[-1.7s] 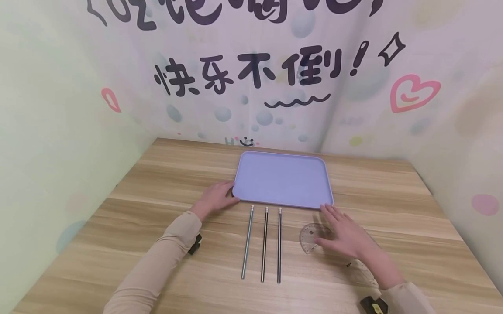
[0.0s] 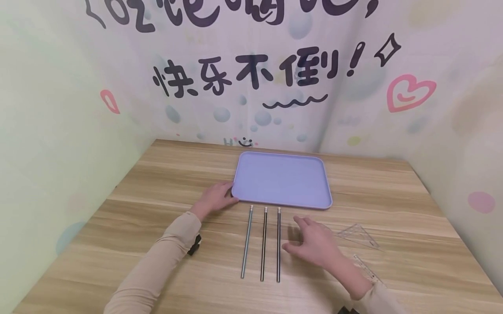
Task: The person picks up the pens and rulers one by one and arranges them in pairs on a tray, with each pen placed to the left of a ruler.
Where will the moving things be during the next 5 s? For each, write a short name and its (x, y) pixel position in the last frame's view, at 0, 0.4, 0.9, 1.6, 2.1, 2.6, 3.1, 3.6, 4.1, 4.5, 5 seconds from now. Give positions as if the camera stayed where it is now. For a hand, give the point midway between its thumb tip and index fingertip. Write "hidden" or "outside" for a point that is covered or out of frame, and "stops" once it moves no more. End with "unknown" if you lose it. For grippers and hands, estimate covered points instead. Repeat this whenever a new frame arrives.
right hand: (289, 230) (281, 236) (272, 244) (258, 257) (254, 261) (251, 263) (247, 267) (247, 266) (246, 264) (249, 264) (251, 265)

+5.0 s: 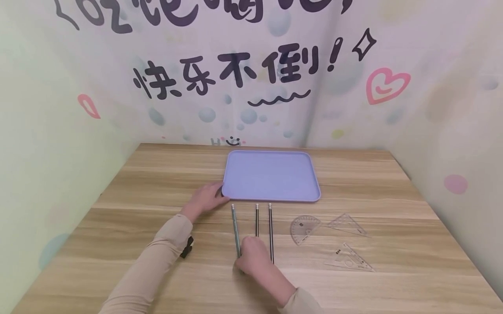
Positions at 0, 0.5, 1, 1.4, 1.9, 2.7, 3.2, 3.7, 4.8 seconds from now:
teal pencil: (237, 238) (237, 238) (241, 234) (246, 226) (248, 220) (250, 210) (250, 206) (250, 202) (250, 195)
right hand: (243, 262) (241, 263) (246, 256) (250, 247) (252, 239) (253, 230) (253, 225) (252, 219) (252, 212)

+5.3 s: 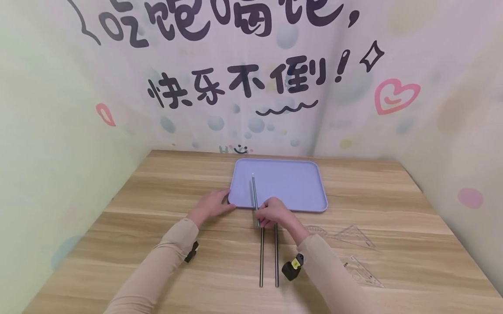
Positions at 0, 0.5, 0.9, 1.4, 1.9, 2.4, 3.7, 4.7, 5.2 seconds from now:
teal pencil: (255, 200) (252, 199) (253, 197) (252, 195) (249, 193) (248, 191) (246, 186) stops
right hand: (257, 216) (254, 215) (254, 213) (252, 211) (249, 208) (248, 206) (245, 201) (241, 200) (241, 198)

